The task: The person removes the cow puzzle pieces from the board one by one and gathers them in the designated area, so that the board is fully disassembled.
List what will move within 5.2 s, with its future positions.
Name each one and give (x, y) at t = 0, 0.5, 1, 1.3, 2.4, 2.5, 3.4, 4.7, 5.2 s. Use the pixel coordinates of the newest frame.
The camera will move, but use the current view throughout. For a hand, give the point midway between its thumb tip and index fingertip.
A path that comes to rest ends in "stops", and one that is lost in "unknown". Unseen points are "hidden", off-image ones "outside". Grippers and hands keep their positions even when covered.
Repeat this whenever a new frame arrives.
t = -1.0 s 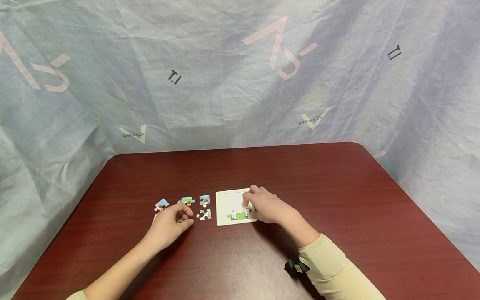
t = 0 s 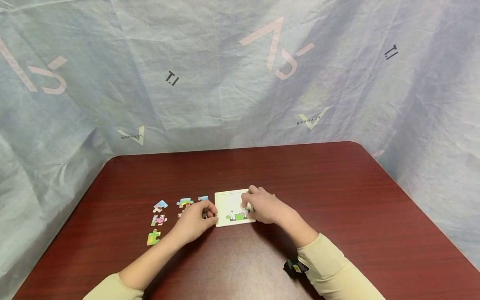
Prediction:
green and white puzzle edge piece: (236, 217) (236, 217) (236, 217) (237, 217) (238, 216) (237, 217) (231, 215) (201, 222) (194, 225)
left hand: (219, 217) (226, 217) (232, 217) (233, 218) (233, 216) (233, 216) (227, 212) (198, 219) (191, 221)

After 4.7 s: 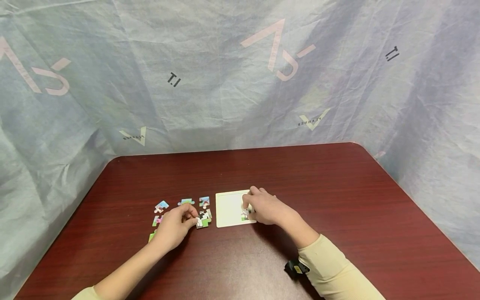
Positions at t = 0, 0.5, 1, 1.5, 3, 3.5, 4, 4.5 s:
green and white puzzle edge piece: (202, 223) (195, 225) (189, 228) (184, 231) (180, 233) stops
left hand: (199, 219) (192, 222) (186, 225) (181, 227) (185, 226) (206, 223) (224, 219) (236, 216)

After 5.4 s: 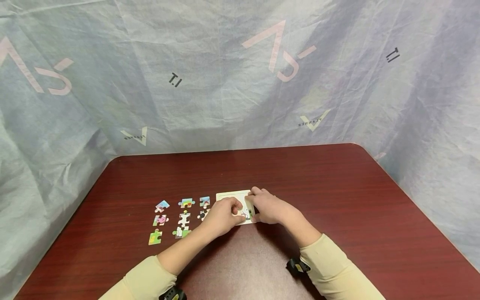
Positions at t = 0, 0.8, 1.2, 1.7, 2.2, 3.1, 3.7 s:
green and white puzzle corner piece: (247, 215) (247, 215) (248, 214) (247, 213) (237, 214) (210, 219) (203, 224)
left hand: (246, 215) (247, 217) (246, 215) (246, 212) (236, 212) (209, 218) (202, 224)

